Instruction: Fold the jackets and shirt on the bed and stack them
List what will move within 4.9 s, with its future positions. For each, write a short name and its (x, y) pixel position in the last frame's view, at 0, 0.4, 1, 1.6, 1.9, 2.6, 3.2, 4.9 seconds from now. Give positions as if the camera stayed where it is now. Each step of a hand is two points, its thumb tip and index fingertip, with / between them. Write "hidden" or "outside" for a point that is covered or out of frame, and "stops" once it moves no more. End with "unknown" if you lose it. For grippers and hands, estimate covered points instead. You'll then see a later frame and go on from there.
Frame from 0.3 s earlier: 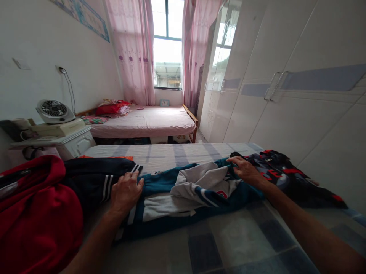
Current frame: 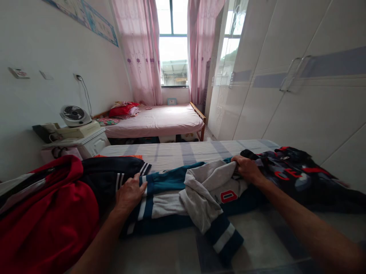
left hand: (144, 179)/(139, 174) (136, 174)/(138, 168) (190, 214)/(204, 201) (146, 202)/(141, 199) unknown
right hand: (238, 165)/(233, 164) (241, 169)/(235, 168) (237, 170)/(230, 167) (237, 171)/(232, 170) (232, 175)/(227, 172) (233, 162)/(229, 161) (221, 154)/(221, 155) (220, 175)/(215, 164)

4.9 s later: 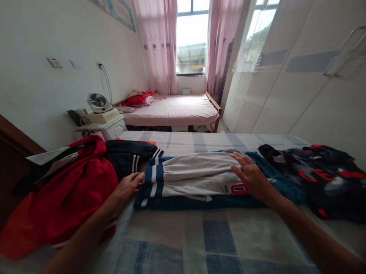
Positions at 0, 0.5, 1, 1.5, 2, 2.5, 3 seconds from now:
teal and grey letter jacket: (212, 180) (208, 181) (245, 175) (246, 180) (256, 162) (224, 171) (221, 186)
left hand: (146, 172)/(147, 176) (159, 173)/(162, 177) (221, 132)/(219, 134) (217, 161)/(210, 160) (253, 149)/(253, 140) (235, 208)/(250, 195) (194, 170)/(191, 161)
right hand: (233, 166)/(229, 155) (207, 165)/(206, 150) (253, 148)/(233, 148) (289, 168)/(285, 162) (284, 164)/(278, 161) unknown

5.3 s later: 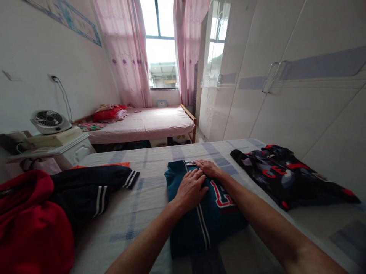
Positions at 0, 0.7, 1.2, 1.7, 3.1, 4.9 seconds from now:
teal and grey letter jacket: (203, 207) (203, 204) (204, 205) (211, 202) (301, 193) (301, 193)
red, white and navy zip jacket: (46, 213) (46, 213) (46, 213) (46, 213) (46, 213) (95, 210)
left hand: (205, 186)/(207, 177) (173, 208)/(169, 196) (178, 220)/(172, 208) (188, 208)/(185, 200) (192, 213)/(198, 216) (49, 78)/(42, 72)
right hand: (198, 162)/(194, 162) (242, 185)/(235, 183) (245, 216)/(245, 208) (234, 208)/(219, 202) (321, 186)/(340, 174) (140, 273)/(151, 206)

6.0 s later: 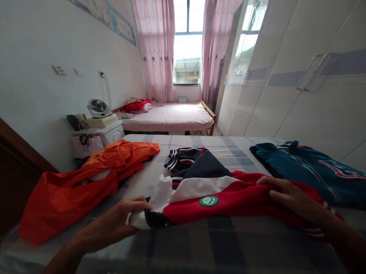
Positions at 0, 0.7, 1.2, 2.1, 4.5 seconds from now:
red, white and navy zip jacket: (220, 194) (217, 197) (198, 154) (198, 164) (200, 174)
left hand: (142, 232)/(156, 213) (164, 166)/(164, 168) (118, 116)/(117, 111) (152, 155)/(152, 151) (215, 137)/(215, 132)
right hand: (264, 189)/(253, 187) (271, 186)/(264, 182) (261, 134)/(256, 130) (257, 164)/(258, 156) (222, 207)/(218, 208)

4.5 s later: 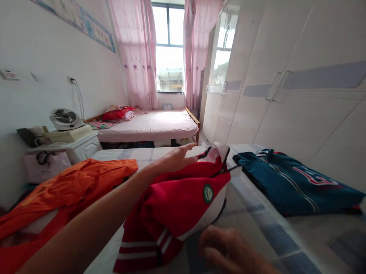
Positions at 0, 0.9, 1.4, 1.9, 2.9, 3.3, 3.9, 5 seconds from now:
red, white and navy zip jacket: (180, 202) (189, 211) (190, 228) (178, 198) (180, 219) (181, 219) (178, 217) (179, 147)
right hand: (206, 249)/(202, 250) (269, 180)/(262, 176) (239, 180)/(238, 175) (232, 139)/(230, 140) (270, 190)/(266, 186) unknown

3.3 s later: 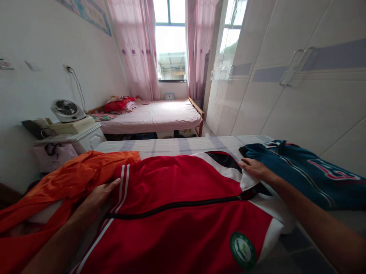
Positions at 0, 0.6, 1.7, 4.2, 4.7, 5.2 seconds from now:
red, white and navy zip jacket: (186, 209) (183, 208) (183, 138) (178, 189) (184, 194) (182, 181)
left hand: (124, 180)/(124, 186) (130, 180)/(132, 181) unknown

